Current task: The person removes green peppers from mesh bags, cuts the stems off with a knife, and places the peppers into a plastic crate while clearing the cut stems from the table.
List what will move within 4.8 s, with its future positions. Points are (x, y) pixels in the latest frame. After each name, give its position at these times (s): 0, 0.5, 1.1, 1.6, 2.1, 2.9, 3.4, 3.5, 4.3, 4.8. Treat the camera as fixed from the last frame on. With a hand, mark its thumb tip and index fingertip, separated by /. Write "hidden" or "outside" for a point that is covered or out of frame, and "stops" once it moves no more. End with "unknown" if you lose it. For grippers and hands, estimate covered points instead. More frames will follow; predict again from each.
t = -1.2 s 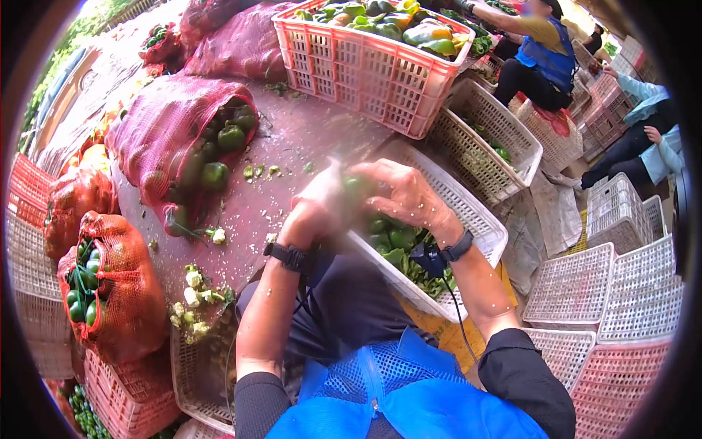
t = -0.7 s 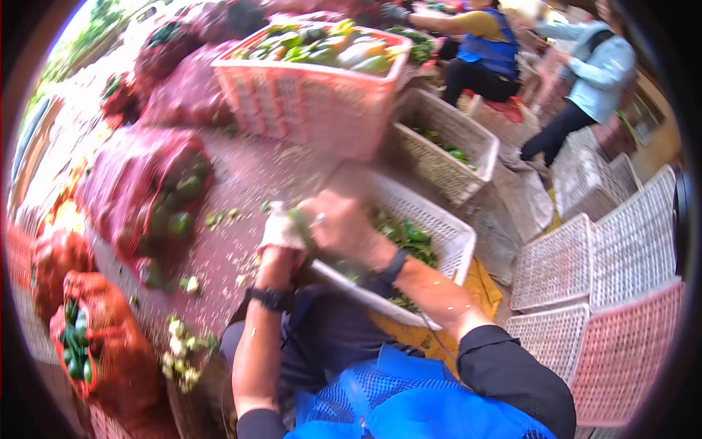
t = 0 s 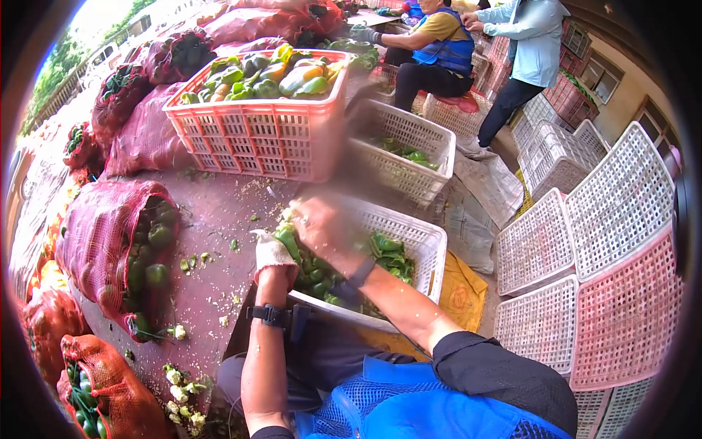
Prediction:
small metal knife: hidden (256, 231) (229, 271) (223, 255) (211, 229) (221, 262) (230, 285) (237, 288) (216, 262) hidden
green bell pepper: (157, 275) (157, 275) hidden hidden (186, 258) (204, 268) (202, 270) (193, 271) (211, 273) (215, 273)
left hand: (268, 232)/(282, 243) (259, 239)/(257, 235) (163, 255)/(159, 265) (177, 252)/(166, 259) (193, 259)/(184, 241) (198, 259)/(194, 251) (159, 266)/(194, 253) (167, 261)/(184, 254) (212, 272)/(207, 265) (188, 267)/(197, 258)
right hand: (295, 219)/(293, 204) (264, 253)/(248, 239) (233, 281)/(227, 269) (239, 273)/(233, 264) (214, 246)/(214, 248) (215, 285)/(202, 256) (233, 297)/(249, 299) (248, 294)/(262, 301) (209, 285)/(200, 270) (236, 245)/(234, 243)

